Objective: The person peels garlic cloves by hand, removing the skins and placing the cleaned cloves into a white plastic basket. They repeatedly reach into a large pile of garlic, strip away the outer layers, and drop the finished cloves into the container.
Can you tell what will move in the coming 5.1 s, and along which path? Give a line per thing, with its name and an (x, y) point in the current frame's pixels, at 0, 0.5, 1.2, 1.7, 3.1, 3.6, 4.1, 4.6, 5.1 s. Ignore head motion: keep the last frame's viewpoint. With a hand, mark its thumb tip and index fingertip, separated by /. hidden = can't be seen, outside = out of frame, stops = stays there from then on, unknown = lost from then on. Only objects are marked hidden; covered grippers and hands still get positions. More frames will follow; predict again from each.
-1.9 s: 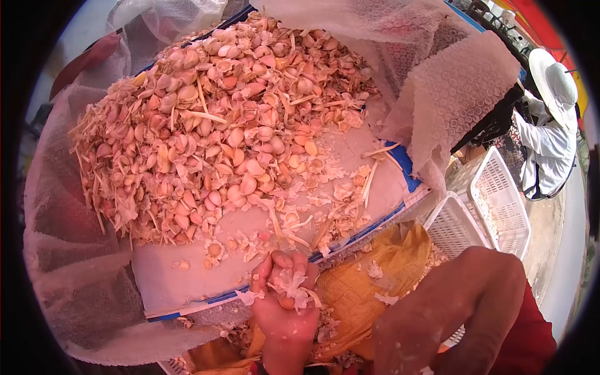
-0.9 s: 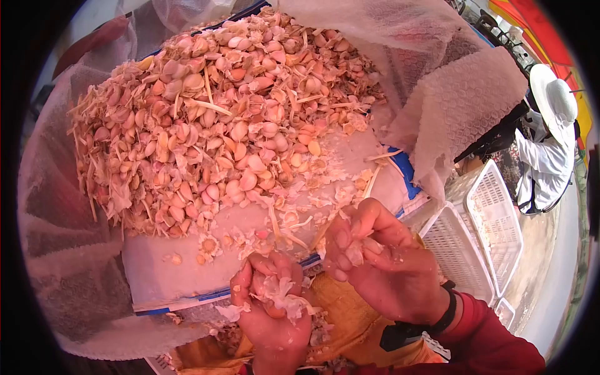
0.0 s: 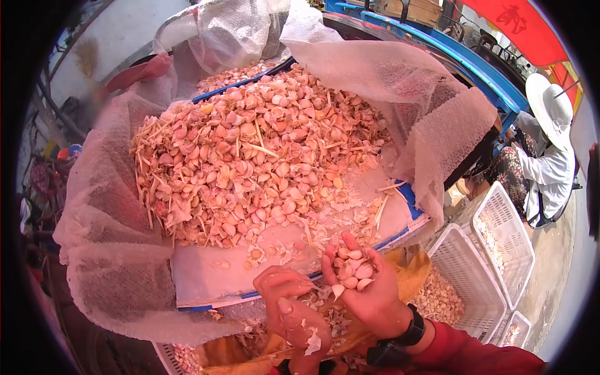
handful of garlic cloves: (352, 269) (257, 30) hidden hidden hidden hidden hidden hidden hidden
yellowish garlic clove: (337, 183) (337, 183) (337, 183) (337, 183) (339, 186) (441, 238) hidden hidden hidden
pale garlic clove: (271, 250) (271, 250) (271, 250) (270, 253) (251, 266) (252, 266) (253, 267) hidden hidden
left hand: (292, 300)/(308, 289) (269, 286)/(288, 281) (249, 274)/(260, 267) (304, 251)/(306, 240) (254, 261)/(259, 261) (256, 263)/(261, 262) (254, 264)/(259, 262) (257, 262)/(264, 261) (260, 262)/(266, 261)
right hand: (363, 249)/(343, 235) (277, 16)/(258, 19) (368, 226)/(361, 228) (371, 242)/(365, 242) (340, 189)/(340, 179) (446, 247)/(438, 232) (329, 190)/(323, 181) (328, 193)/(329, 180) (358, 189)/(345, 177)

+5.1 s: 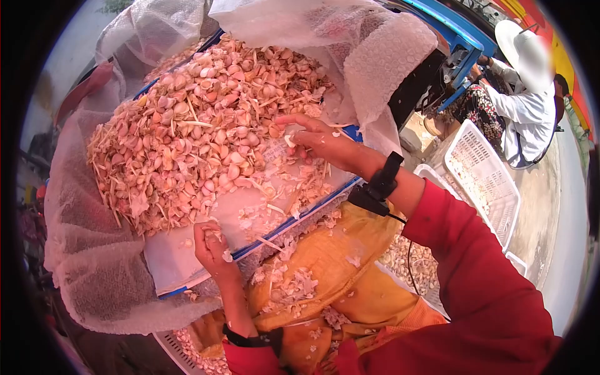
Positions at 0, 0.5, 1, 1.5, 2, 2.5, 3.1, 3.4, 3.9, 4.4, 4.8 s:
few pink garlic cloves: hidden hidden hidden (305, 136) (298, 126) (292, 116) hidden hidden hidden hidden (279, 180)
right hand: (293, 139)/(279, 130) (410, 177)/(403, 171) (305, 152)/(295, 142) (305, 131)/(301, 137) (428, 367)/(415, 353) (298, 113)/(295, 115) (288, 139)/(289, 127) (290, 143)/(295, 132) outside/(340, 371) (288, 268)/(274, 286) (282, 167)/(271, 181)

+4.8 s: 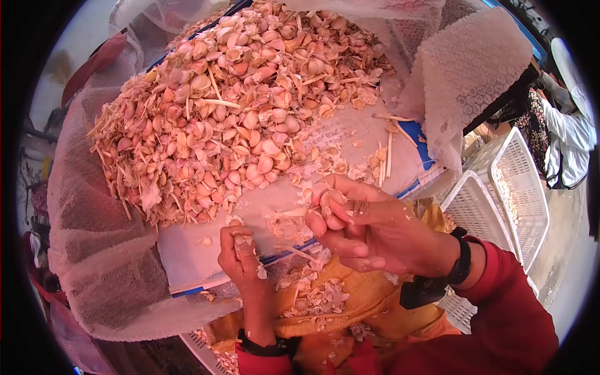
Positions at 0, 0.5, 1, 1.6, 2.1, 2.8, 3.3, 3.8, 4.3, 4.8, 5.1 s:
few pink garlic cloves: (333, 209) (359, 225) outside hidden hidden hidden hidden hidden hidden hidden hidden
few pale garlic cloves: hidden hidden hidden hidden (321, 119) (337, 256) (347, 154) (349, 116) (361, 145) (390, 228) (368, 156)
right hand: (341, 194)/(320, 207) (359, 221)/(346, 217) outside (335, 103)/(321, 96) (332, 118)/(324, 111) (349, 254)/(330, 228) unknown

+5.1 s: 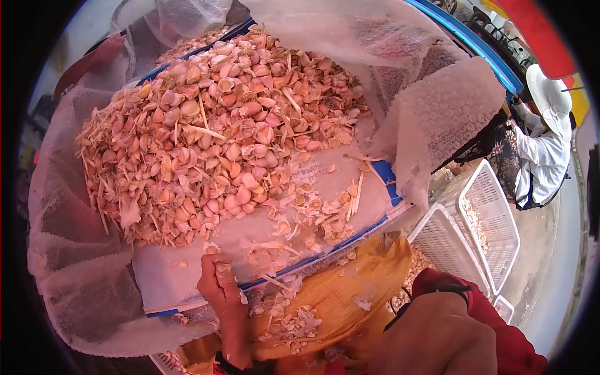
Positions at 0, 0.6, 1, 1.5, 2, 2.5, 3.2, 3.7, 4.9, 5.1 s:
few pale garlic cloves: (343, 200) (326, 150) (334, 166) (346, 194) (342, 231) (336, 272) hidden hidden hidden hidden
cluster of garlic cloves: hidden hidden hidden hidden hidden hidden hidden hidden (338, 163) (358, 207)
right hand: outside (335, 133)/(325, 143) (319, 152)/(319, 144) (353, 166)/(341, 187) outside (343, 257)/(327, 279) (321, 97)/(309, 98) (333, 144)/(315, 119) (340, 159)/(326, 159) (381, 181)/(320, 206)

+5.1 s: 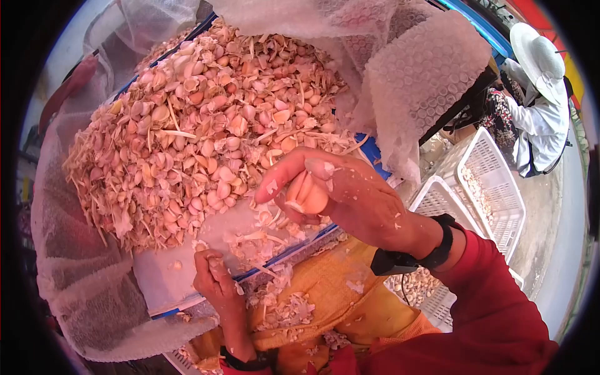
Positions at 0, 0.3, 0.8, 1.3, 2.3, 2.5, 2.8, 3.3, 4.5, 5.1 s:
cluster of garlic cloves: (307, 194) hidden hidden hidden hidden outside outside (323, 318) (203, 138) hidden
left hand: (214, 259)/(220, 258) (217, 261)/(220, 256) (221, 270)/(213, 267) (208, 280)/(212, 274) outside outside outside (326, 332)/(313, 322) (286, 354)/(294, 337) (289, 319)/(294, 309)

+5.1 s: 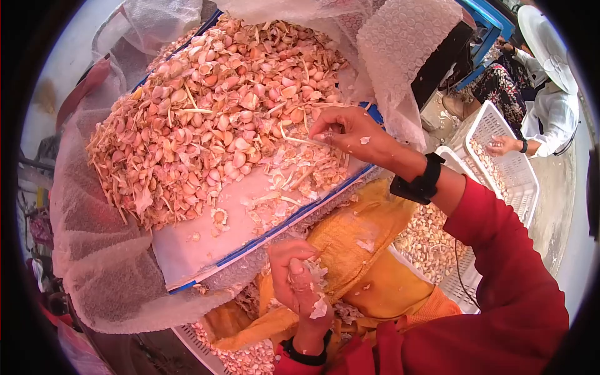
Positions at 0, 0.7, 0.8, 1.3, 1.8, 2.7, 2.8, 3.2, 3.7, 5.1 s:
small bunch of garlic cloves: hidden hidden hidden hidden hidden (286, 226) (294, 228) (301, 229) (307, 215) hidden
left hand: (297, 262)/(304, 256) (284, 230)/(293, 231) (289, 224)/(296, 227) (293, 224)/(298, 222) (343, 309)/(357, 274) (270, 207)/(281, 224) (279, 204)/(288, 224) (286, 205)/(296, 223) (287, 201)/(306, 188) (347, 196)/(348, 189)
right hand: (320, 138)/(315, 134) (325, 113)/(316, 106) (329, 116)/(319, 107) (345, 153)/(341, 129) (397, 331)/(410, 347) (323, 129)/(312, 105) (340, 109)/(325, 104) (343, 109)/(336, 109) (343, 113)/(336, 110) (360, 132)/(352, 132)

